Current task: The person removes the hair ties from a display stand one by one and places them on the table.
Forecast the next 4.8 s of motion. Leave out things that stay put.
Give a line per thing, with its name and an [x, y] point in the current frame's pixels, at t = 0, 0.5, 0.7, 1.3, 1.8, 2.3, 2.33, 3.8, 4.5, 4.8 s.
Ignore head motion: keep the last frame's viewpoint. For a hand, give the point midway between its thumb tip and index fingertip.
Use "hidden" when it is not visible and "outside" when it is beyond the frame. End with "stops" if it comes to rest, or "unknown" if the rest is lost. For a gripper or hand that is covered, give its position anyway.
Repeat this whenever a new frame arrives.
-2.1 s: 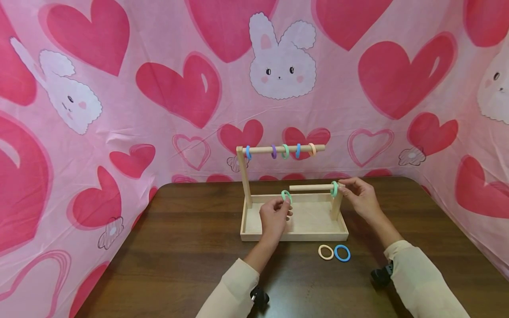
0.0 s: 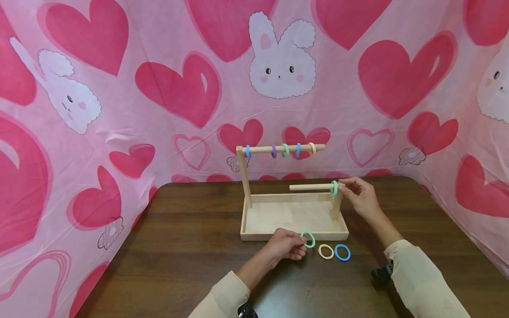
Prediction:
left hand: [310, 246] [307, 253] [307, 255] [305, 256] [302, 257] [302, 247] [303, 246] [329, 208] [335, 198] [337, 196]

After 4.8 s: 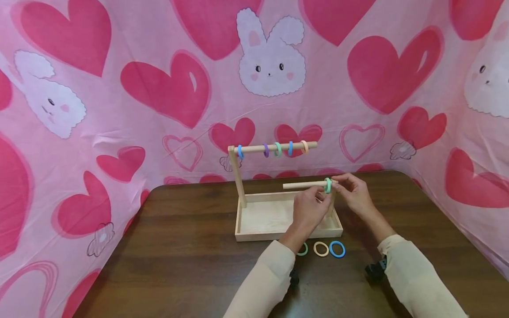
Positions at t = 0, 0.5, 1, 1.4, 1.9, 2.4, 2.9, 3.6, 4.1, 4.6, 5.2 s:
green hair tie: [328, 185] [328, 185] [327, 184] [325, 183] [324, 184] [321, 184] [312, 183] [305, 183] [298, 184] [293, 184] [284, 185]
left hand: [330, 194] [332, 193] [329, 192] [327, 190] [325, 190] [323, 190] [317, 191] [309, 190] [300, 191] [294, 191] [285, 192]

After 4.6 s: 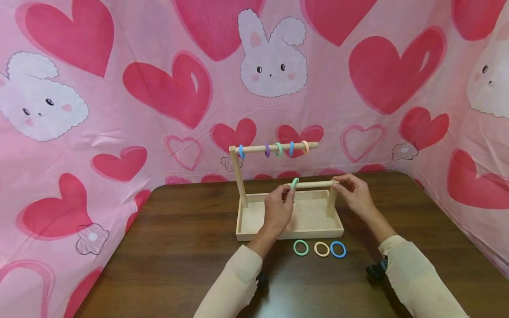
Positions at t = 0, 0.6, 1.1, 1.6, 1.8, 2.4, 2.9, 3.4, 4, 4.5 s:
green hair tie: [294, 185] [285, 185] [279, 189] [277, 199] [276, 205] [279, 222] [279, 241] [278, 247] stops
left hand: [295, 191] [286, 192] [279, 195] [276, 204] [274, 209] [276, 227] [276, 246] [276, 252] [277, 254] [267, 240]

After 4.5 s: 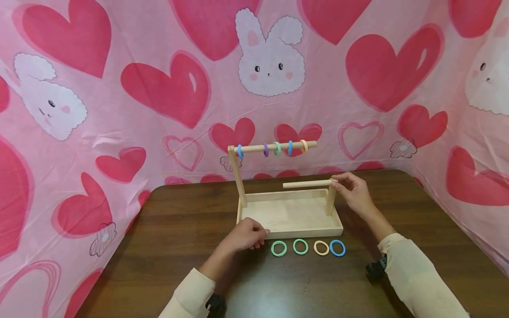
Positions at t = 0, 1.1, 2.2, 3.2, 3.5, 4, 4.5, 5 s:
left hand: [267, 239] [229, 155] [234, 146] stops
right hand: [335, 181] [335, 181] [335, 181] [333, 176] [328, 170] [315, 158] [308, 152] [306, 150]

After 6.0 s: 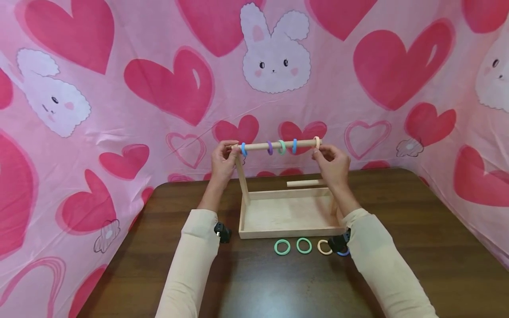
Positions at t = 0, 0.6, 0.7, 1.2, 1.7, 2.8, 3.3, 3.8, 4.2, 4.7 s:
peach hair tie: [317, 143] [323, 143] [324, 143] [328, 145] [328, 147] [336, 157] [339, 167] [340, 176] [341, 180] [344, 191]
right hand: [316, 148] [324, 148] [325, 148] [330, 149] [330, 153] [341, 162] [344, 172] [345, 181] [346, 186] [351, 198]

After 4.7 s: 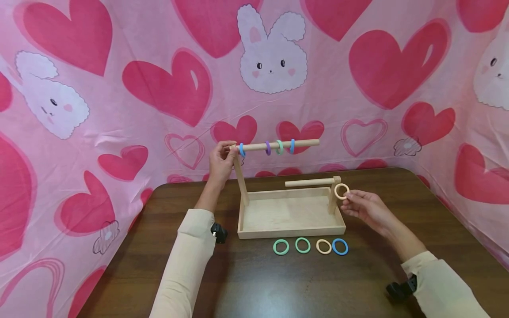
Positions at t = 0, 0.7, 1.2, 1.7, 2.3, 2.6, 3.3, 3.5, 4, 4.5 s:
peach hair tie: [341, 191] [348, 208] [354, 226] [358, 237] [356, 238] stops
right hand: [348, 197] [357, 214] [364, 232] [368, 242] [365, 244] [363, 241] [357, 221] [348, 209] [315, 184] [303, 166]

